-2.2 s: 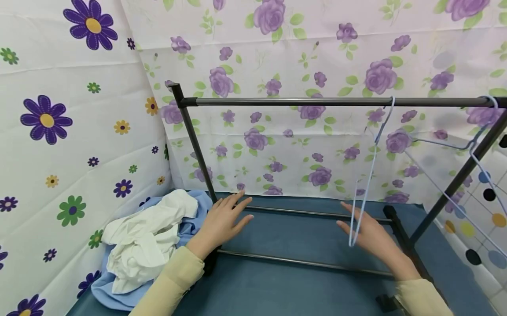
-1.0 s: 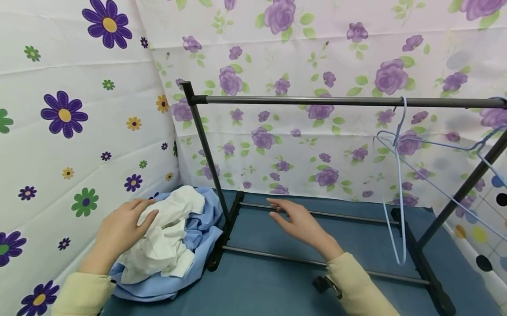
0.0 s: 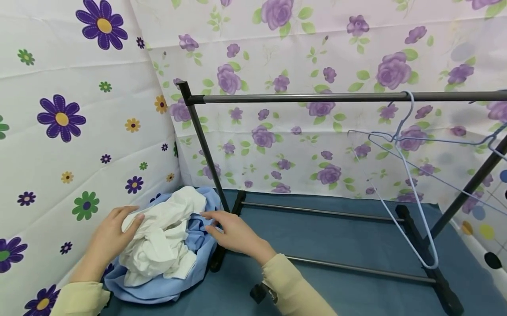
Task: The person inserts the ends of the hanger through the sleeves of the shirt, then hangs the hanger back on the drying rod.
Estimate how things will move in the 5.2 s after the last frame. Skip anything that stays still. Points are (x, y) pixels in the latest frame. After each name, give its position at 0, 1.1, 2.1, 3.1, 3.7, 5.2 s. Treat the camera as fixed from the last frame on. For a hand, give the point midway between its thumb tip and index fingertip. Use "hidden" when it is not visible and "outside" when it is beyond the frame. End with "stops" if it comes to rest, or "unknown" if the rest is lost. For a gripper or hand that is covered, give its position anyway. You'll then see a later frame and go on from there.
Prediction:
white collared shirt: (161, 237) (166, 236) (168, 235) (178, 238) (186, 239) (206, 229)
left hand: (142, 210) (153, 217) (157, 223) (168, 225) (179, 225) (198, 213)
right hand: (201, 219) (188, 233) (193, 237) (191, 243) (189, 244) (205, 228)

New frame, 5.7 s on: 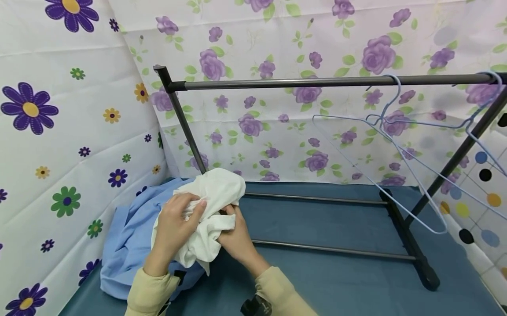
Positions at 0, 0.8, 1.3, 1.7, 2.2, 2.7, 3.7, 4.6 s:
white collared shirt: (207, 215) (235, 211) (260, 202) (276, 195) (286, 177) (285, 171) (284, 210) (285, 224)
left hand: (202, 201) (229, 198) (251, 188) (265, 183) (271, 170) (271, 167) (277, 200) (284, 216)
right hand: (209, 215) (238, 212) (262, 204) (279, 198) (288, 183) (287, 179) (288, 203) (293, 219)

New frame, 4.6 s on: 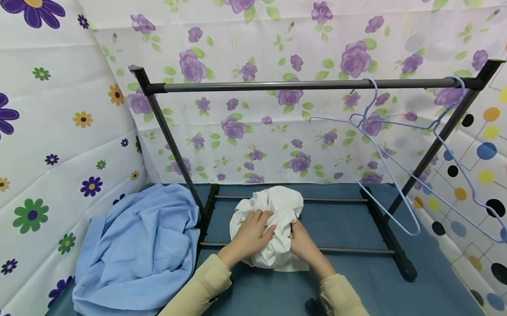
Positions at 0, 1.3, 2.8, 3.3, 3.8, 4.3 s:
left hand: (271, 218) (272, 219) (248, 178) (257, 181) (259, 204) (260, 209)
right hand: (279, 220) (278, 225) (277, 221) (243, 241) (248, 251) (252, 250)

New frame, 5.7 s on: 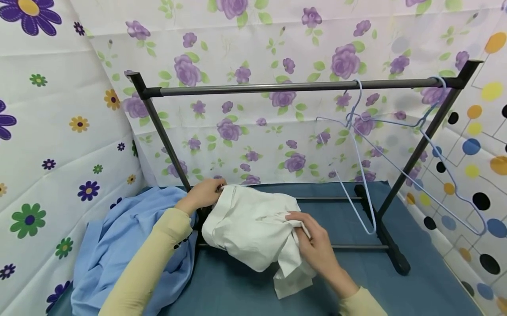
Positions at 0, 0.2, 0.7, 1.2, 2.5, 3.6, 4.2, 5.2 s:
white collared shirt: (256, 228) (259, 226) (255, 214) (246, 236) (260, 252) (256, 255) (254, 257) (250, 256)
left hand: (226, 192) (222, 180) (192, 154) (211, 171) (245, 208) (240, 227) (239, 233) (212, 231)
right hand: (287, 220) (299, 212) (312, 196) (280, 214) (286, 211) (243, 255) (252, 257) (278, 245)

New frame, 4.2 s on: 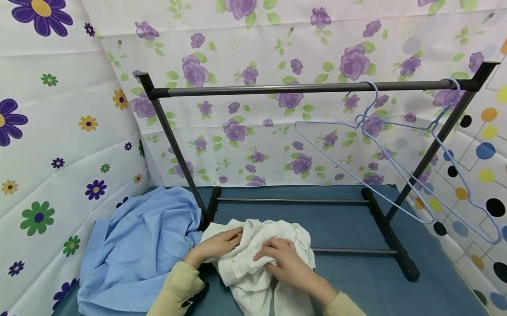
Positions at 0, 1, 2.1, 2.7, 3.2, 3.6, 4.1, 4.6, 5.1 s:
white collared shirt: (260, 259) (255, 258) (265, 231) (265, 244) (269, 256) (269, 256) stops
left hand: (244, 235) (217, 232) (166, 184) (181, 201) (219, 233) (223, 239) (215, 210) (243, 217) (251, 235)
right hand: (258, 259) (284, 248) (346, 184) (335, 199) (328, 218) (329, 217) (321, 208) (292, 225) (290, 228)

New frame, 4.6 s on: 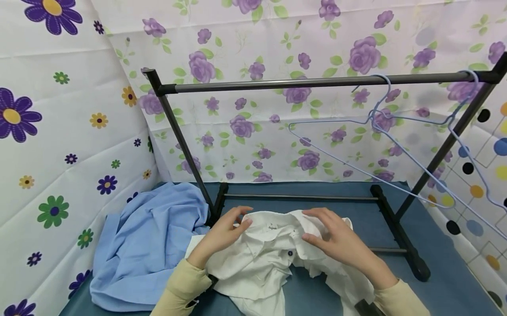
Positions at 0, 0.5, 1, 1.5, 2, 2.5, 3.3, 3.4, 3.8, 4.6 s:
white collared shirt: (276, 253) (275, 256) (275, 260) (276, 257) (277, 248) (276, 236) (277, 224) (278, 229) (280, 241) (280, 245)
left hand: (250, 213) (258, 231) (261, 243) (254, 234) (246, 204) (240, 177) (238, 149) (241, 158) (247, 180) (250, 185)
right hand: (299, 222) (297, 225) (300, 223) (301, 216) (300, 198) (303, 182) (319, 154) (316, 162) (312, 179) (309, 184)

